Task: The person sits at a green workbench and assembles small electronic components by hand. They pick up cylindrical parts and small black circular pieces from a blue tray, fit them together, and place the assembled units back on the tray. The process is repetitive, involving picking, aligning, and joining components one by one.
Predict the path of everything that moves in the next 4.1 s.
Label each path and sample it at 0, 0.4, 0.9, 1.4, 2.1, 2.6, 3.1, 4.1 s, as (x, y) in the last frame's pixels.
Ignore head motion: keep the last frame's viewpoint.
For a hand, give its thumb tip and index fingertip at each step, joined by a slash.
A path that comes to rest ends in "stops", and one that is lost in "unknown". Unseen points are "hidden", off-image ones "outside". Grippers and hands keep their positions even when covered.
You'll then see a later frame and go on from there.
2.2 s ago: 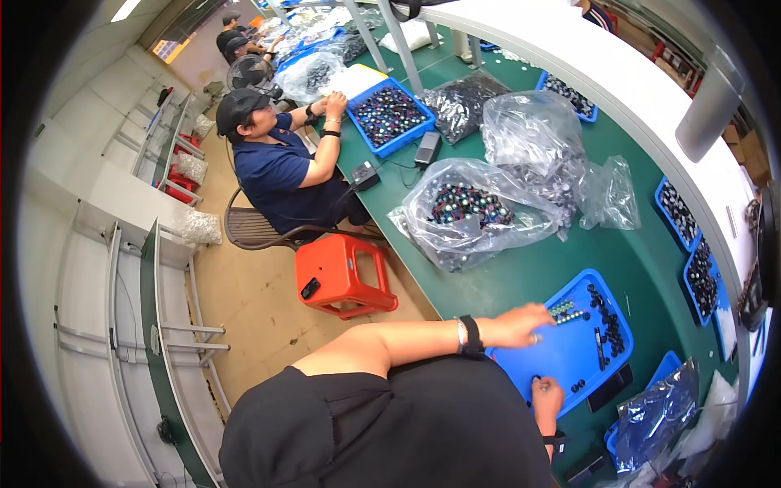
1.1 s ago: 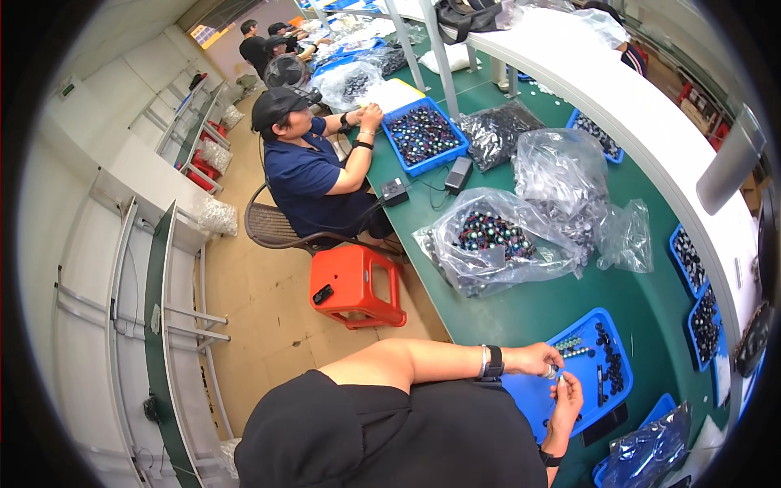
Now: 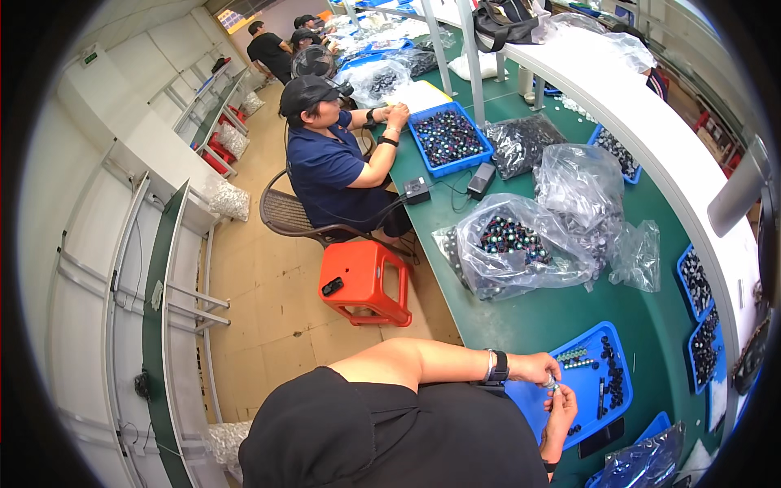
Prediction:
small black round cap: (553, 382) (552, 382) (552, 381) (553, 381) (551, 379) (549, 380) (551, 379) (572, 379)
strip of round green circuit boards: (555, 389) (555, 390) (556, 389) (556, 386) (554, 385) (553, 386) (554, 386) (576, 384)
left hand: (547, 383)/(557, 380) (547, 384)/(555, 383) (547, 385)/(555, 384) (548, 384)/(557, 381) (549, 382)/(554, 378) (548, 383)/(554, 380) (548, 382)/(556, 378) (565, 386)/(578, 379)
right hand: (558, 389)/(557, 386) (557, 390)/(557, 388) (558, 389)/(558, 387) (561, 388)/(561, 386) (557, 387)/(557, 386) (556, 389)/(556, 386) (557, 388)/(557, 386) (579, 391)/(579, 385)

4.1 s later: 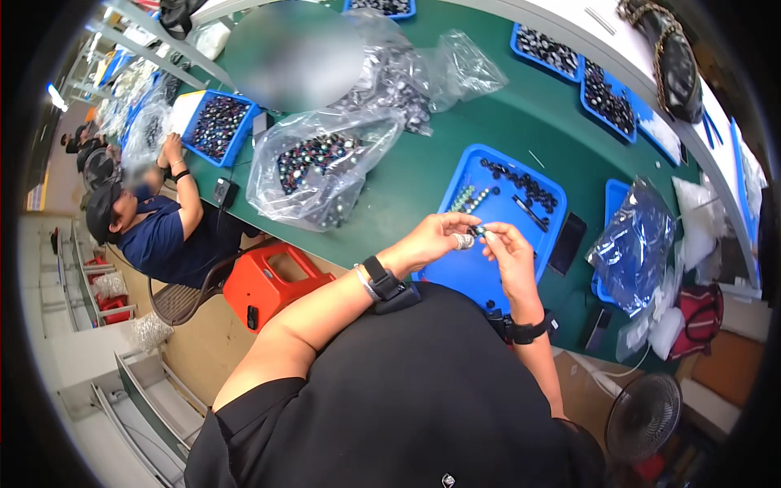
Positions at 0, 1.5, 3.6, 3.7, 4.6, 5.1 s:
small black round cap: hidden hidden hidden hidden (483, 241) (460, 223)
strip of round green circuit boards: (481, 231) (473, 248) (530, 274) (529, 275) hidden hidden
left hand: (470, 243)/(479, 224) (464, 244)/(465, 239) (317, 163)/(301, 143) (313, 160)/(293, 140) (478, 254)/(491, 233) (463, 229)/(468, 214)
right hand: (489, 235)/(486, 229) (472, 247)/(463, 243) (520, 271)/(525, 270) (519, 272)/(526, 270) (490, 239)/(491, 243) (498, 242)/(491, 233)

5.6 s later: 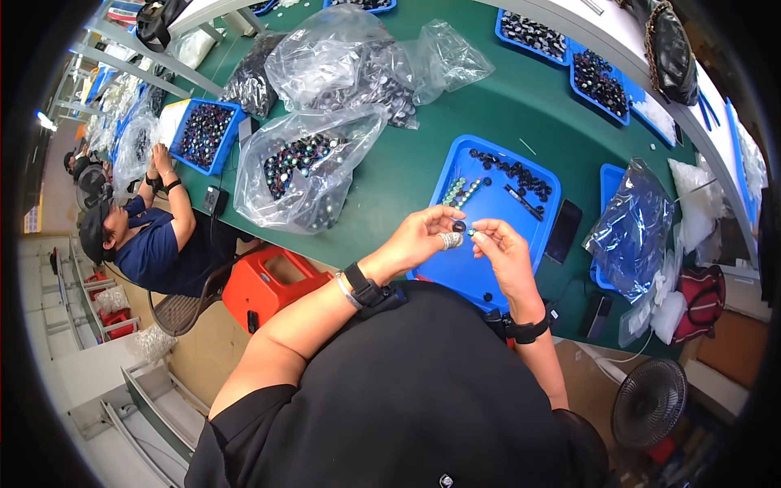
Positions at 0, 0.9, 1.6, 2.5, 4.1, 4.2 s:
black marker pen: (524, 203) (524, 203) (518, 197) (402, 230) (521, 219) (521, 219)
small black round cap: (459, 227) (464, 224) (396, 233) (396, 227) (435, 230) (436, 230)
left hand: (459, 240)/(463, 219) (464, 236)/(464, 216) (399, 233)/(400, 223) (391, 238)/(395, 221) (435, 242)/(435, 225) (435, 243)/(436, 225)
right hand: (478, 234)/(473, 226) (473, 232)/(475, 222) (517, 216)/(522, 206) (411, 237)/(412, 228) (446, 228)/(438, 223) (445, 230)/(437, 224)

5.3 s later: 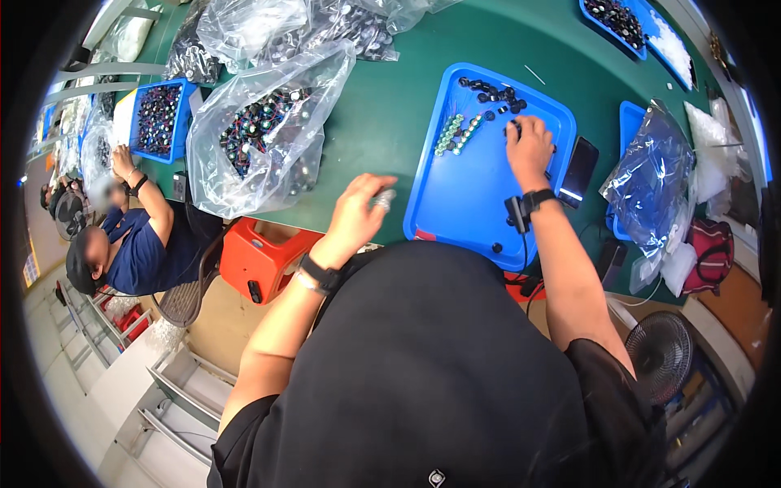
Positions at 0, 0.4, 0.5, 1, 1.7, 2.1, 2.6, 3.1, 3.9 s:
small black round cap: (497, 248) (497, 248) (497, 248) (505, 244) (509, 194) (495, 191) (471, 182) (485, 190) (455, 177)
strip of round green circuit boards: (466, 134) (462, 139) (463, 135) (562, 181) (501, 197) (495, 198) (491, 188) (486, 191) (467, 208)
bunch of black round caps: (516, 126) (511, 152) stops
left hand: (385, 197)/(393, 181) (436, 199)/(445, 189) (433, 201)/(441, 190) (496, 250)/(501, 249) (491, 192)/(491, 179) (478, 182)/(482, 177) (464, 177)/(469, 158) (475, 192)/(478, 165) (454, 171)/(451, 161)
right hand: (512, 127)/(520, 121) (467, 147)/(461, 138) (468, 148)/(465, 139) (557, 189)/(561, 187) (505, 189)/(497, 183) (497, 188)/(490, 184) (497, 186)/(490, 181) (488, 185)/(484, 186) (463, 196)/(459, 196)

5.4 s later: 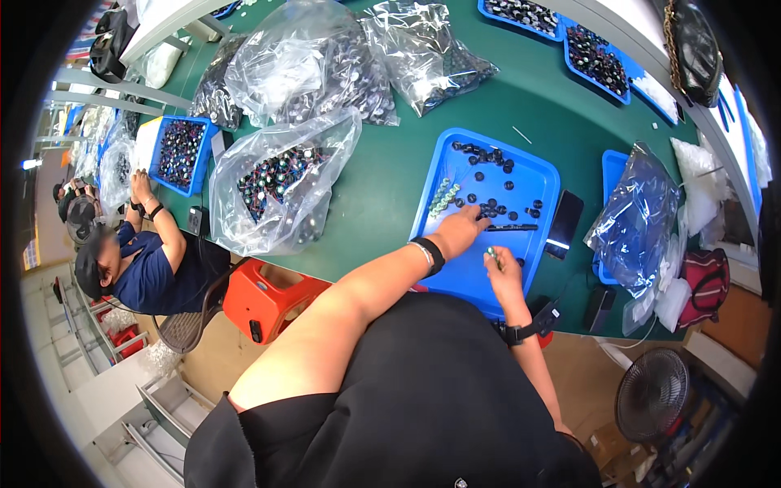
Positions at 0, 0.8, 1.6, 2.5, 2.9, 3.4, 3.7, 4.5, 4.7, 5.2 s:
black marker pen: (511, 227) (511, 227) (511, 227) (511, 227) (511, 227) (487, 223) (412, 237) (400, 234) stops
small black round cap: (481, 216) (466, 231) (454, 243) (448, 242) (404, 230) (386, 225) stops
strip of round green circuit boards: (494, 257) (490, 249) (468, 246) (465, 250) (485, 238) hidden hidden hidden hidden hidden
left hand: (472, 230)/(485, 221) (469, 237)/(468, 225) (453, 257)/(464, 235) (451, 244)/(453, 234) (402, 231)/(404, 222) (382, 233)/(382, 219) (380, 239)/(383, 226) (385, 238)/(381, 222) (386, 239)/(387, 220) (384, 237)/(386, 215)
right hand: (486, 255)/(487, 252) (491, 246)/(485, 241) (473, 248)/(469, 242) (463, 254)/(458, 251) (480, 240)/(480, 234) (493, 228)/(493, 219) (415, 243)/(420, 233) (403, 238)/(404, 227) stops

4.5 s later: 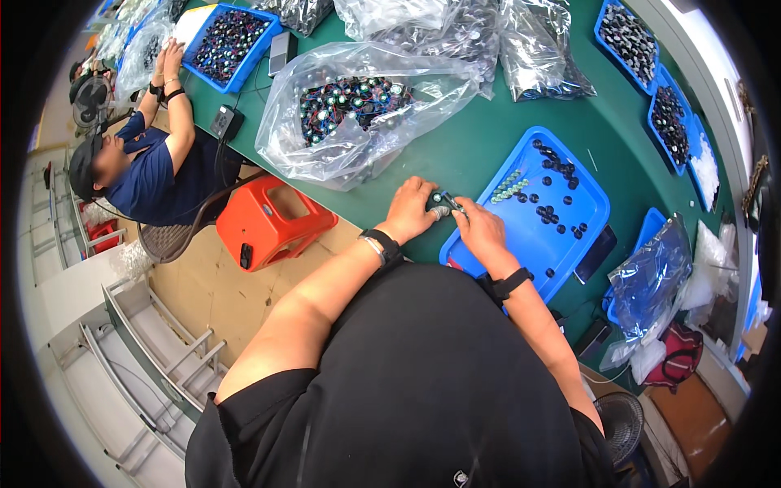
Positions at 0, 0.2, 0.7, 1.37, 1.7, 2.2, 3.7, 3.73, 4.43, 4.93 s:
black marker pen: (458, 207) (458, 207) (452, 204) (440, 198) (445, 200) (446, 201) hidden hidden hidden (487, 266)
small black round cap: (437, 198) (438, 196) (437, 197) (436, 196) (438, 199) (438, 196) (510, 235) (512, 236) (509, 251) hidden
left hand: (435, 205)/(437, 187) (435, 206)/(443, 188) (434, 204)/(446, 183) (436, 202)/(444, 184) (436, 203)/(444, 184) (434, 204)/(443, 184) (506, 250)/(514, 228) (508, 251)/(515, 229) (509, 257)/(516, 246) (457, 169)/(471, 147)
right hand: (458, 213)/(460, 202) (459, 214)/(461, 202) (458, 213)/(458, 202) (450, 215)/(448, 199) (457, 214)/(456, 200) (456, 215)/(454, 204) (527, 245)/(517, 230) (526, 247)/(516, 232) (520, 246)/(511, 239) (543, 253)/(539, 244)

